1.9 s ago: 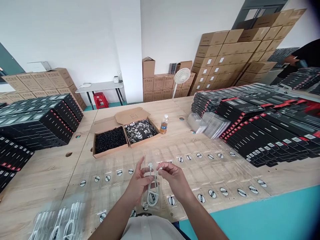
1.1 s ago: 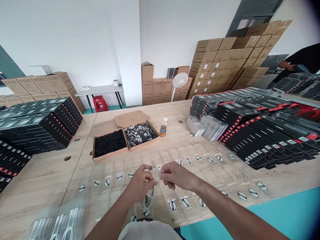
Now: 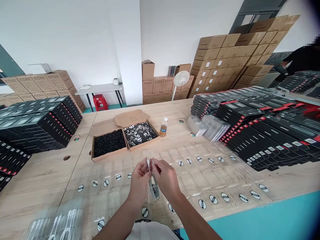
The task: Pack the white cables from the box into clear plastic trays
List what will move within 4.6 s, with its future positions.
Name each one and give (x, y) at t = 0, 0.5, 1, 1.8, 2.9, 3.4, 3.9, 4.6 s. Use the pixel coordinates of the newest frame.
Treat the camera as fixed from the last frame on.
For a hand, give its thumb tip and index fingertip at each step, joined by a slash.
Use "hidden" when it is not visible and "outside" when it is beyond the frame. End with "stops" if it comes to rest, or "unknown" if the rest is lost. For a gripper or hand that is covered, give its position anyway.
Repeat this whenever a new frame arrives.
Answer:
coiled white cable: (154, 183) (153, 184) (150, 181) (148, 176) (141, 175) (146, 184) (142, 187) (136, 190)
clear plastic tray: (153, 182) (153, 184) (150, 181) (148, 176) (141, 175) (146, 184) (142, 187) (137, 190)
left hand: (154, 170)/(148, 158) (153, 174)/(149, 159) (149, 171)/(145, 158) (146, 167)/(142, 152) (137, 166)/(131, 153) (144, 177)/(136, 159) (139, 176)/(133, 160) (131, 176)/(125, 164)
right hand: (154, 164)/(149, 162) (154, 165)/(149, 159) (151, 168)/(147, 158) (150, 160)/(150, 147) (145, 177)/(142, 167) (143, 161)/(138, 161) (145, 161)/(141, 158) (142, 172)/(139, 171)

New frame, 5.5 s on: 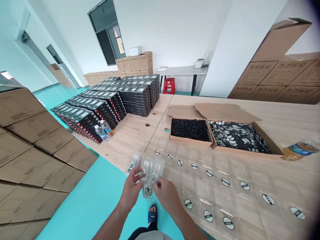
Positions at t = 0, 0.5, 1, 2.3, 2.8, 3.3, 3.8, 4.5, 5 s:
coiled white cable: (147, 181) (132, 167) stops
clear plastic tray: (147, 181) (132, 167) stops
left hand: (143, 179)/(139, 165) (128, 167)/(129, 159) (130, 163)/(129, 156) unknown
right hand: (155, 184)/(157, 192) (153, 190)/(155, 199) (156, 197)/(157, 205) unknown

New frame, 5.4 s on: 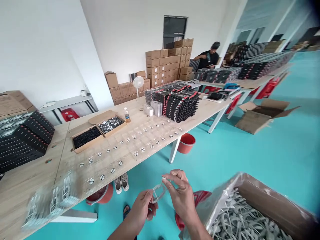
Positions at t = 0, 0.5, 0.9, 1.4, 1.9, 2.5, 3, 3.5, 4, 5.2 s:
coiled white cable: (159, 191) (139, 151) (135, 151) (135, 133) (127, 127) (128, 130) (127, 131) (124, 126) (126, 129) (124, 130)
clear plastic tray: (134, 151) (134, 151) (134, 151) (130, 137) (125, 132) (127, 133) (126, 134) (125, 129) (127, 132) (125, 134)
left hand: (152, 186)/(152, 199) (129, 156)/(131, 160) (127, 149)/(124, 151) (128, 129)/(129, 131) (122, 125)/(122, 126) stops
right hand: (163, 178)/(161, 177) (138, 149)/(138, 154) (134, 150)/(135, 156) (133, 132)/(134, 136) (125, 126)/(127, 131) (126, 128)/(127, 132) (128, 133)/(129, 135) (126, 125)/(126, 129) (127, 129)/(129, 130) (127, 133)/(128, 135)

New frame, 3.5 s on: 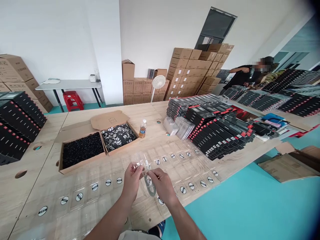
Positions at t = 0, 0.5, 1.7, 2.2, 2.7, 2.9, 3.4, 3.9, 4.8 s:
coiled white cable: (150, 182) (150, 188) (146, 190) (145, 195) (148, 183) (146, 186) (111, 239) outside outside
clear plastic tray: (145, 175) (146, 181) (144, 189) (144, 192) (147, 183) (145, 186) (113, 237) outside outside
left hand: (143, 164)/(141, 169) (147, 168)/(144, 167) (144, 169)/(142, 172) (147, 173)/(144, 176) (149, 178)/(145, 165) (147, 182)/(144, 168) (112, 238)/(103, 209) outside outside
right hand: (149, 171)/(147, 177) (149, 176)/(152, 181) (149, 191)/(148, 188) (147, 188)/(144, 185) (148, 184)/(146, 177) (148, 188)/(146, 181) (121, 230)/(121, 223) outside outside

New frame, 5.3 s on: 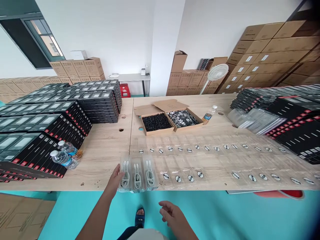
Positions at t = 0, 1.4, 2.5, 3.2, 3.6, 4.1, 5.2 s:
right hand: (160, 208)/(157, 204) outside unknown

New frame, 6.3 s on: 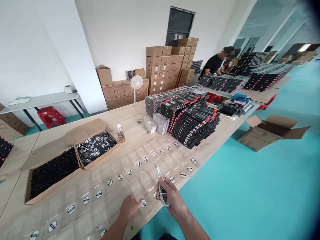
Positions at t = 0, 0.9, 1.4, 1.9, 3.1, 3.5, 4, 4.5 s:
coiled white cable: (162, 189) (148, 169) (141, 173) (136, 176) (129, 171) (135, 172) (132, 172) (134, 176)
clear plastic tray: (141, 197) (139, 177) (133, 177) (132, 176) (128, 173) (130, 170) (130, 171) (131, 173)
left hand: (140, 201)/(135, 203) (134, 170)/(127, 162) (129, 165)/(130, 168) (127, 167)/(119, 160) (122, 165)/(122, 166) (123, 164)/(123, 162) (127, 164)/(125, 162) (130, 163)/(128, 165)
right hand: (161, 178)/(160, 185) (146, 171)/(148, 172) (137, 165)/(138, 171) (130, 169)/(134, 173) (129, 172)/(130, 174) (134, 164)/(136, 168) (135, 167)/(135, 171) (135, 169)/(137, 175)

